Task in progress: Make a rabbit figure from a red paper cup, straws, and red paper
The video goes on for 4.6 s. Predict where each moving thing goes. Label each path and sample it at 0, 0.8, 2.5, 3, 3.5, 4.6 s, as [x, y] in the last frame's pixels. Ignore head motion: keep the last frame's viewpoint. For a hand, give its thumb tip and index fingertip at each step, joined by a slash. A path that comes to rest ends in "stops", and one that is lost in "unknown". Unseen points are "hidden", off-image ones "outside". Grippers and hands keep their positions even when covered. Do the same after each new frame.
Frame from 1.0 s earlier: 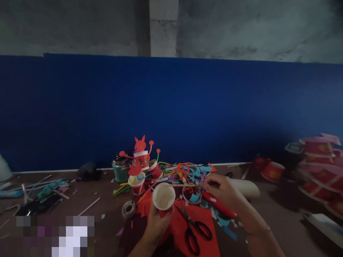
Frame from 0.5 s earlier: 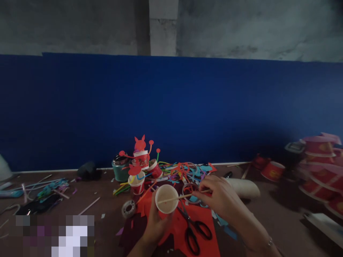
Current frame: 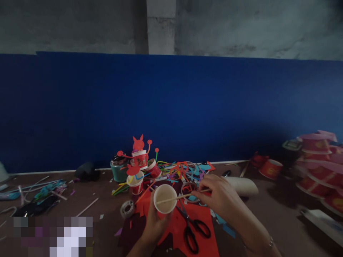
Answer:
left hand: [169, 207]/[160, 190] [174, 213]/[167, 193] [167, 203]/[151, 183] [170, 207]/[155, 183] unknown

